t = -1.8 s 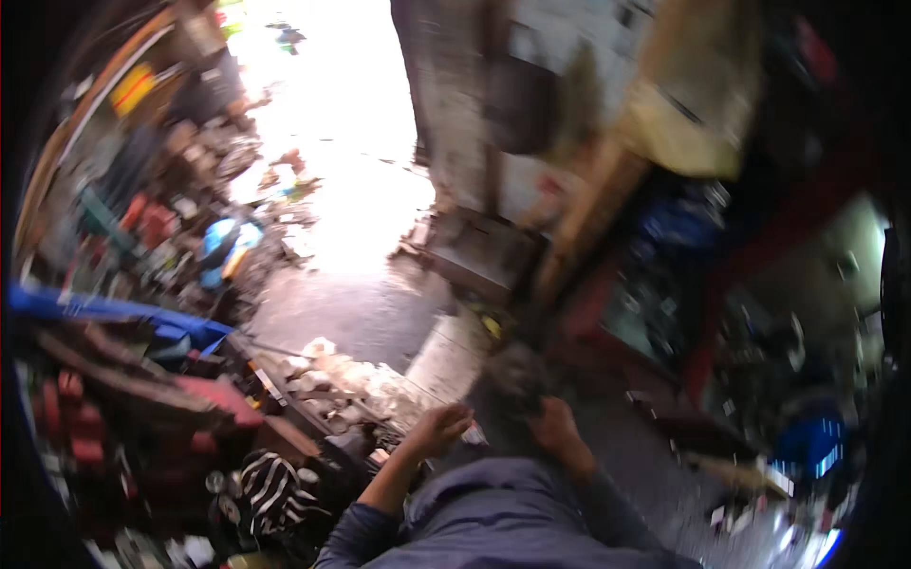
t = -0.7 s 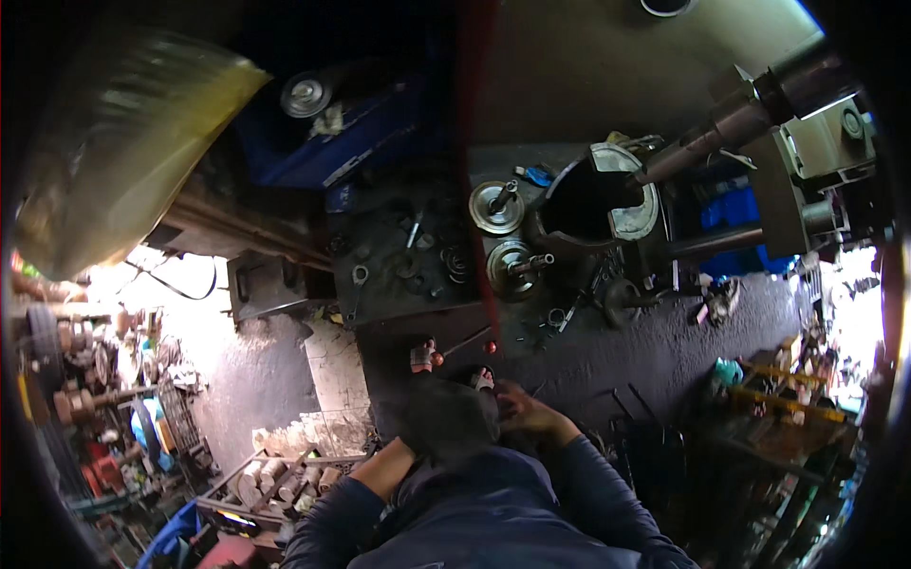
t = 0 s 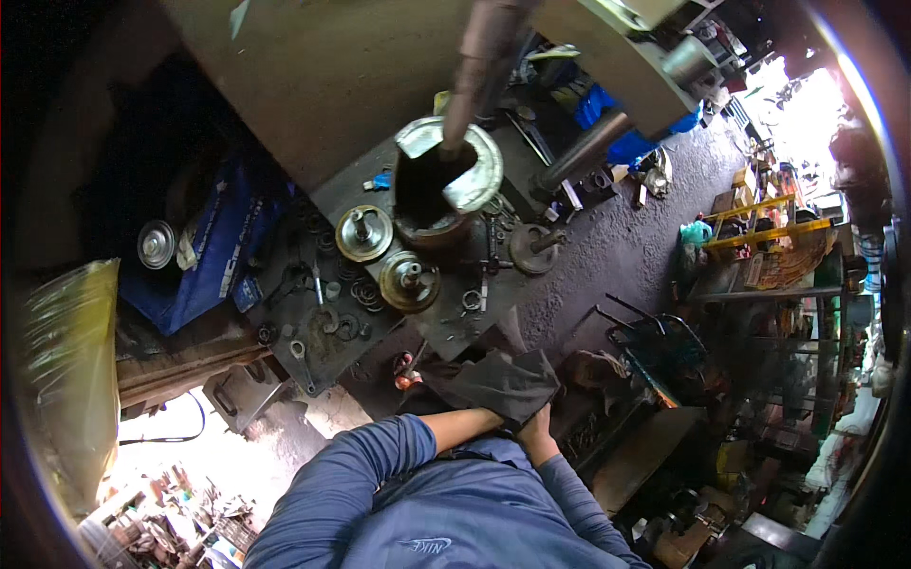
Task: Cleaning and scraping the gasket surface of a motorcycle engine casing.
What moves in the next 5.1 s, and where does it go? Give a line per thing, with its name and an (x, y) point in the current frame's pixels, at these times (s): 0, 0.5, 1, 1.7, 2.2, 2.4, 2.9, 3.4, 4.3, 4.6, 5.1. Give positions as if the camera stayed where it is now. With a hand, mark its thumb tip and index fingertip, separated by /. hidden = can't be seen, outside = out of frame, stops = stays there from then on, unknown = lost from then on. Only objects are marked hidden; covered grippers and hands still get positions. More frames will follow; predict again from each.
dark grey rag: (501, 384) (586, 348) (629, 293) (683, 236) (699, 211) (709, 195) (715, 201) (747, 156) (776, 125) (769, 123) (773, 131)
left hand: (535, 390)/(530, 376) (608, 343)/(597, 334) (626, 277)/(613, 272) (680, 220)/(671, 221) (718, 196)/(710, 195) (727, 197)/(719, 195) (729, 184)/(724, 187) (749, 156)/(745, 156) (784, 132)/(786, 132) (778, 130)/(779, 132) (771, 124)/(768, 129)
right hand: (505, 404)/(503, 387) (579, 364)/(568, 350) (639, 307)/(645, 279) (688, 217)/(687, 198) (717, 195)/(708, 195) (742, 185)/(733, 172) (755, 178)/(745, 183) (756, 136)/(754, 135) (780, 129)/(777, 124) stops

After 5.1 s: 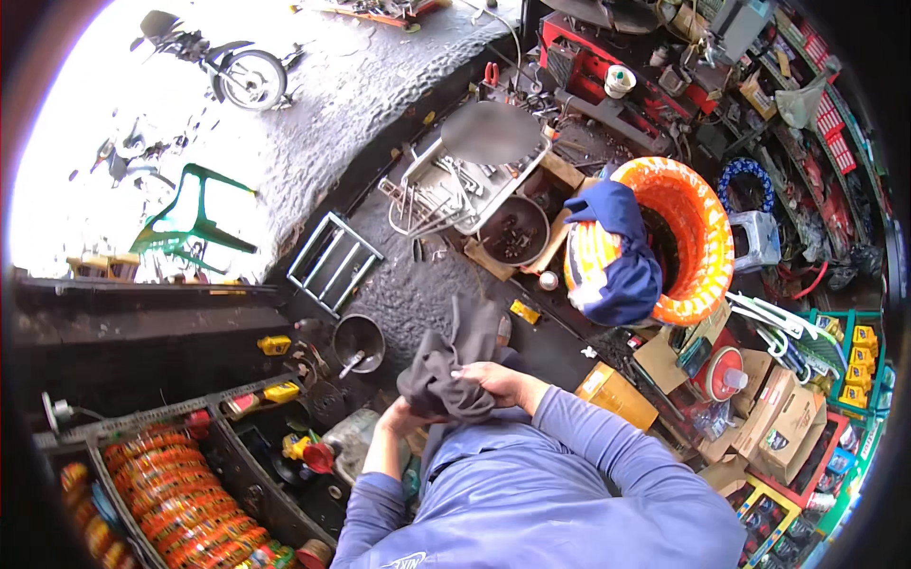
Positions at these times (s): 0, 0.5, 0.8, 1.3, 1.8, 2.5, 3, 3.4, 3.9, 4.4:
dark grey rag: (448, 373) (395, 313) (388, 268) (402, 222) (436, 181) (436, 181) (436, 181) (436, 181) (436, 181) hidden
teal utility knife: (678, 339) (678, 339) (678, 339) (678, 339) (678, 339) (608, 342) (539, 344) (296, 216) (266, 73) outside
left hand: (428, 400)/(440, 382) (374, 298)/(389, 302) (356, 259)/(379, 257) (389, 211)/(398, 217) (338, 319)/(334, 318) (445, 416)/(437, 415) (391, 383)/(395, 388) (318, 250)/(329, 251) (296, 118)/(303, 120) (325, 37)/(331, 44)
right hand: (457, 367)/(447, 374) (401, 281)/(400, 299) (400, 251)/(391, 253) (450, 272)/(465, 277) (527, 424)/(525, 436) (672, 369)/(674, 369) (541, 363)/(545, 368) (359, 261)/(363, 264) (297, 121)/(295, 129) (344, 35)/(343, 41)

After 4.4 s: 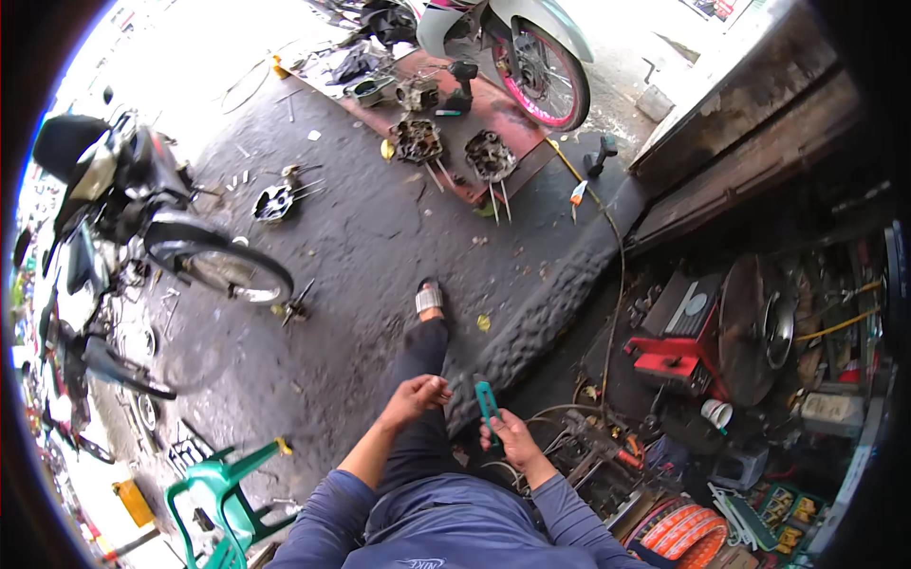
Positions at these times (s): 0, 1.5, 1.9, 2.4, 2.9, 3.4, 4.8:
teal utility knife: (488, 407) (519, 160) (516, 157) (511, 153) (509, 157) stops
left hand: (442, 383)/(448, 385) (507, 191)/(501, 178) (511, 193)/(503, 179) (507, 193)/(501, 183) (506, 193)/(500, 190) stops
right hand: (494, 418)/(487, 420) (533, 197)/(531, 192) (514, 192)/(517, 201) stops

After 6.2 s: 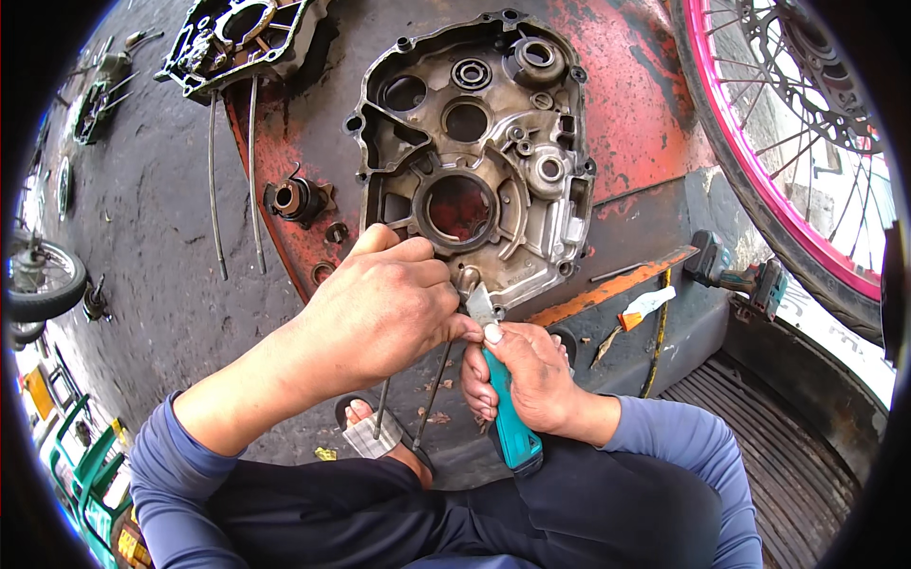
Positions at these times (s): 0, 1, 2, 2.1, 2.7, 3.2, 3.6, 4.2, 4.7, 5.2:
teal utility knife: (507, 398) (503, 395) (510, 396) (510, 396) (516, 392) (589, 319) (553, 311) (549, 311) (546, 312) (543, 327)
left hand: (463, 336)/(424, 322) (455, 341)/(419, 323) (463, 340)/(423, 323) (464, 339)/(424, 323) (470, 338)/(422, 318) (442, 326)/(446, 298) (385, 389)/(382, 358) (430, 401)/(432, 416) (440, 407)/(444, 416) (452, 410)/(449, 413)
right hand: (486, 323)/(482, 374) (477, 320)/(475, 378) (489, 318)/(486, 381) (492, 317)/(489, 380) (497, 318)/(490, 379) (592, 308)/(589, 320) (543, 309)/(553, 329) unknown

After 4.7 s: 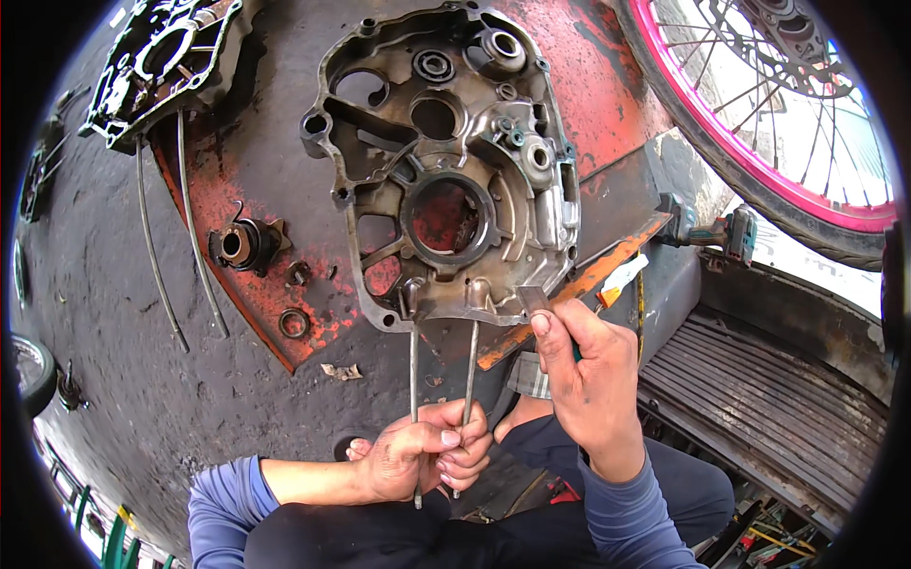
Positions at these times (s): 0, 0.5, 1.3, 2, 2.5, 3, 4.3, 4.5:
teal utility knife: (541, 310) (539, 325) (662, 290) (639, 272) (638, 277) (630, 277) (634, 294) (633, 293)
metal crankcase half with two long studs: (443, 171) (448, 179) (491, 192) (471, 196) (478, 201) stops
left hand: (454, 435)/(458, 442) (465, 433)/(461, 436) (491, 405)/(477, 394) (540, 320)/(550, 212) (540, 325)/(559, 213) (542, 325)/(556, 214) (537, 332)/(554, 218) (536, 331)/(556, 214)
right hand: (536, 310)/(551, 331) (533, 326)/(540, 354) (649, 296)/(657, 254) (599, 275)/(615, 275) (600, 281)/(622, 283) (596, 284)/(613, 282) (597, 301)/(619, 299) (600, 302)/(621, 300)

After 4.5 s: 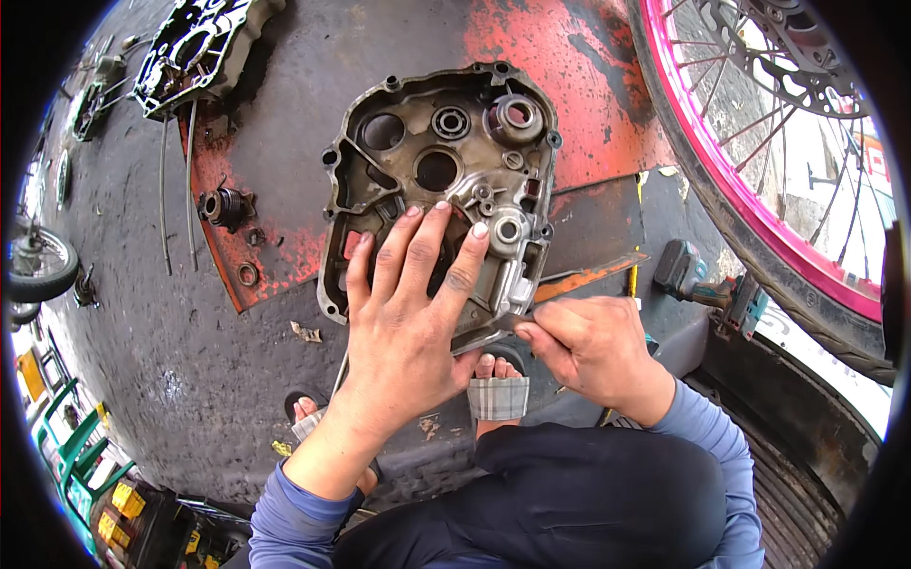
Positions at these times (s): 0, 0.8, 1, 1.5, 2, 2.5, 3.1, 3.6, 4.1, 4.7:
teal utility knife: (567, 333) (566, 334) (561, 334) (562, 336) (566, 347) (560, 332) (560, 335) (563, 325) (561, 333) (573, 312)
right hand: (521, 331)/(553, 336) (520, 334)/(552, 340) (515, 334)/(549, 338) (516, 335)/(551, 339) (513, 349)/(544, 349) (514, 330)/(547, 334) (515, 334)/(548, 338) (516, 323)/(548, 326) (516, 332)/(548, 335) (531, 305)/(565, 313)

